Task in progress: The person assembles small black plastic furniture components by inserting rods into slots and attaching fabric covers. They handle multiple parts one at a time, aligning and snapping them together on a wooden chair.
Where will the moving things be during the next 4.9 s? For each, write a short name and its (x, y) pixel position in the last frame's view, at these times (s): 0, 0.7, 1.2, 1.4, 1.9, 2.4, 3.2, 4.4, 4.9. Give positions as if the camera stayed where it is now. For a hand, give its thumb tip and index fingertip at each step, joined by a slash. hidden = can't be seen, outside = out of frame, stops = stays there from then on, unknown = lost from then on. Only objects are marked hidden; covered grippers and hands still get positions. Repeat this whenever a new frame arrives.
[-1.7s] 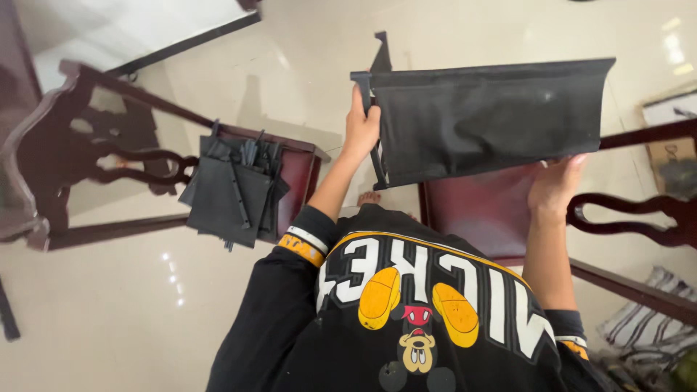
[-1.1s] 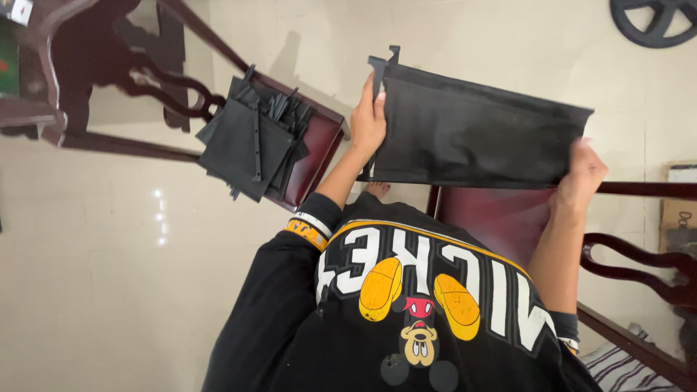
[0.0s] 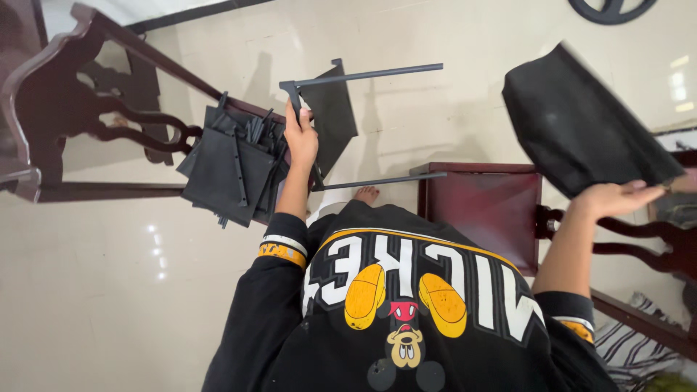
black rack frame with rods and fabric shelf: (329, 118) (429, 131) (560, 231) (605, 272) (635, 300) (594, 270) outside stops
long black fabric cover: (583, 122) (458, 243) (553, 288) (584, 308) (561, 298) (541, 297) (388, 275) (308, 263) (306, 292)
wide black fabric cover: (227, 176) (227, 176) (227, 176) (227, 176) (227, 176) (227, 176) (227, 176) (302, 284) (297, 299)
left hand: (303, 110)/(291, 93) (360, 104)/(363, 94) (473, 170)/(478, 170) (508, 193)/(504, 187) (466, 210)/(457, 198) (452, 219)/(445, 207) (394, 263)/(402, 257) (276, 315)/(265, 317) (251, 320)/(248, 315)
right hand: (652, 178)/(688, 177) (455, 218)/(464, 185) (488, 249)/(485, 245) (518, 259)/(517, 254) (521, 232)/(520, 230) (518, 220)/(526, 224) (416, 260)/(410, 243) (330, 287)/(342, 273) (335, 299)/(353, 276)

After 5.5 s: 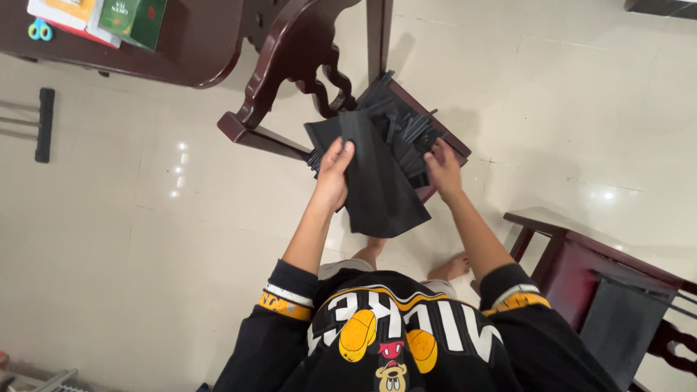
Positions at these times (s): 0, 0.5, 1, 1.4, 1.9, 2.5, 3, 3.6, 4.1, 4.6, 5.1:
black rack frame with rods and fabric shelf: (623, 324) (623, 324) (623, 324) (623, 324) (623, 324) (623, 324) (638, 264) outside (649, 198) (602, 191) (564, 241)
long black fabric cover: (376, 180) (344, 160) stops
wide black fabric cover: (340, 142) (476, 165) (571, 115) (539, 147) (604, 167) (603, 125) (528, 91) (483, 85) (451, 108) (451, 129) (521, 128)
left hand: (349, 142)/(359, 136) (464, 117)/(478, 107) (515, 157)/(539, 137) (516, 131)/(539, 139) (541, 98)/(558, 103) (565, 93)/(588, 98) (492, 66)/(518, 63) (451, 72)/(473, 63) (427, 85)/(450, 77) (435, 99)/(456, 98) (492, 91)/(519, 94)
right hand: (426, 153)/(438, 136) (500, 169)/(497, 155) (587, 177)/(549, 155) (592, 224)/(588, 181) (655, 234)/(680, 213) (570, 200)/(601, 203) (595, 208)/(586, 206) (627, 249)/(614, 238) (590, 244)/(583, 230) (563, 253)/(558, 244) (530, 263)/(560, 264)

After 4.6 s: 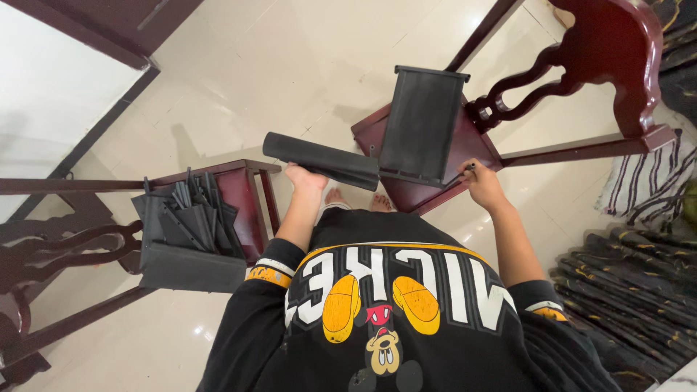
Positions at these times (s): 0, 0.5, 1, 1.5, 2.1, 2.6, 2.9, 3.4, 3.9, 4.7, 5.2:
black rack frame with rods and fabric shelf: (421, 125) (434, 173) stops
wide black fabric cover: (321, 160) (348, 128) (416, 156) (452, 155) (461, 106) (455, 96) (456, 92) (449, 93) (446, 98) (447, 102) (464, 111)
left hand: (293, 153)/(304, 141) (308, 124)/(325, 112) (369, 146)/(394, 138) (349, 126)/(380, 135) (397, 136)/(395, 135) (399, 143)/(392, 143) (402, 147)/(393, 141) (399, 149)/(392, 146) (395, 157)/(388, 153) (397, 161)/(389, 156) (398, 160)/(394, 154)
right hand: (470, 173)/(461, 170) (461, 198)/(481, 180) (429, 189)/(418, 173) (485, 176)/(486, 168) (472, 151)/(472, 127) (482, 120)/(482, 108) (483, 118)/(483, 109) (477, 127)/(477, 114) (478, 130)/(478, 117) (497, 128)/(505, 127) (500, 161)/(505, 155)

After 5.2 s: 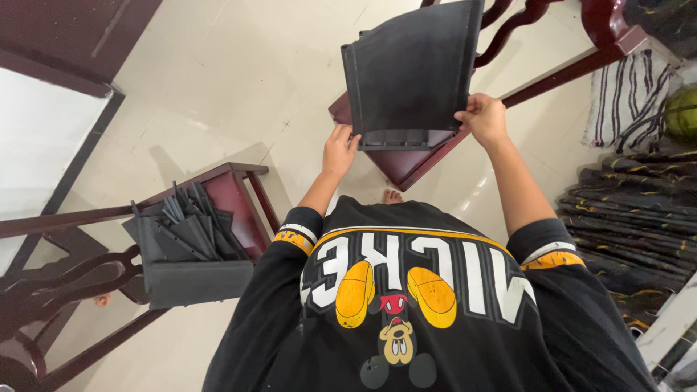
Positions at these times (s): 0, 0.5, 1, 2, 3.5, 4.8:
black rack frame with rods and fabric shelf: (394, 138) (394, 138) (394, 138) (394, 138) (382, 83) (396, 97)
wide black fabric cover: (412, 71) (411, 71) (424, 103) (409, 132) (391, 143) (338, 71)
left hand: (358, 136)/(352, 130) (357, 135)/(351, 131) (361, 138)/(352, 136) (364, 140)/(360, 136) (349, 156)/(350, 150) (329, 75)/(345, 71)
right hand: (458, 114)/(462, 107) (453, 115)/(462, 110) (459, 138)/(469, 136) (457, 149)/(461, 135) (431, 152)/(436, 155) (338, 143)/(345, 140)

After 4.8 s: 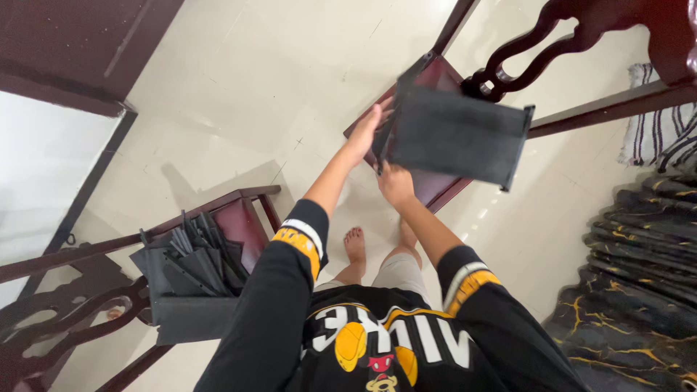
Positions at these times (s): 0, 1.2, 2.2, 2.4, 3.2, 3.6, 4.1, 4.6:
black rack frame with rods and fabric shelf: (457, 136) (458, 145) (478, 310) stops
long black fabric cover: (196, 319) (196, 319) (196, 319) (196, 319) outside outside outside outside
wide black fabric cover: (394, 109) (393, 119) (424, 286) stops
left hand: (377, 107)/(391, 100) (373, 138)/(357, 125) (387, 269)/(381, 258) (382, 287)/(377, 276) (311, 345)/(287, 340) (326, 370)/(296, 389) (341, 356)/(308, 359) outside
right hand: (378, 171)/(384, 166) (481, 197)/(510, 189) (425, 244)/(412, 230) (418, 264)/(406, 253) (346, 338)/(341, 333) (344, 341)/(340, 333) (322, 360)/(322, 352) (323, 336)/(332, 327)

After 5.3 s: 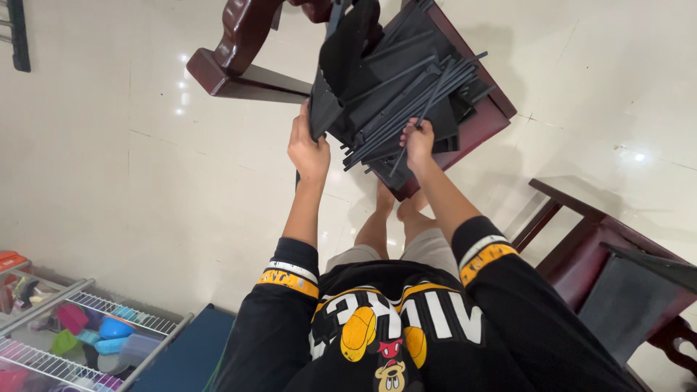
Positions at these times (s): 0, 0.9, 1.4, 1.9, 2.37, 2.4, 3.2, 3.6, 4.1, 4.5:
long black fabric cover: (325, 98) (329, 98) (338, 112) (328, 99) (323, 100) (323, 99) (353, 129) (389, 141) (476, 152) (476, 152)
pair of black rods: (423, 114) (407, 95) (394, 105) (399, 103) (402, 103) (402, 102) (470, 118) (515, 150) (577, 162) outside
left hand: (314, 137)/(305, 99) (324, 128)/(318, 102) (335, 134)/(331, 109) (338, 126)/(333, 104) (341, 122)/(332, 109) (342, 122)/(332, 109) (401, 157)/(385, 117) (433, 154)/(421, 118) (597, 169)/(601, 160) outside
right hand: (406, 121)/(409, 120) (403, 113)/(407, 112) (392, 117)/(402, 121) (387, 119)/(392, 118) (377, 117)/(390, 117) (377, 116)/(391, 117) (441, 140)/(438, 136) (483, 170)/(485, 152) (559, 183)/(554, 161) outside/(691, 166)

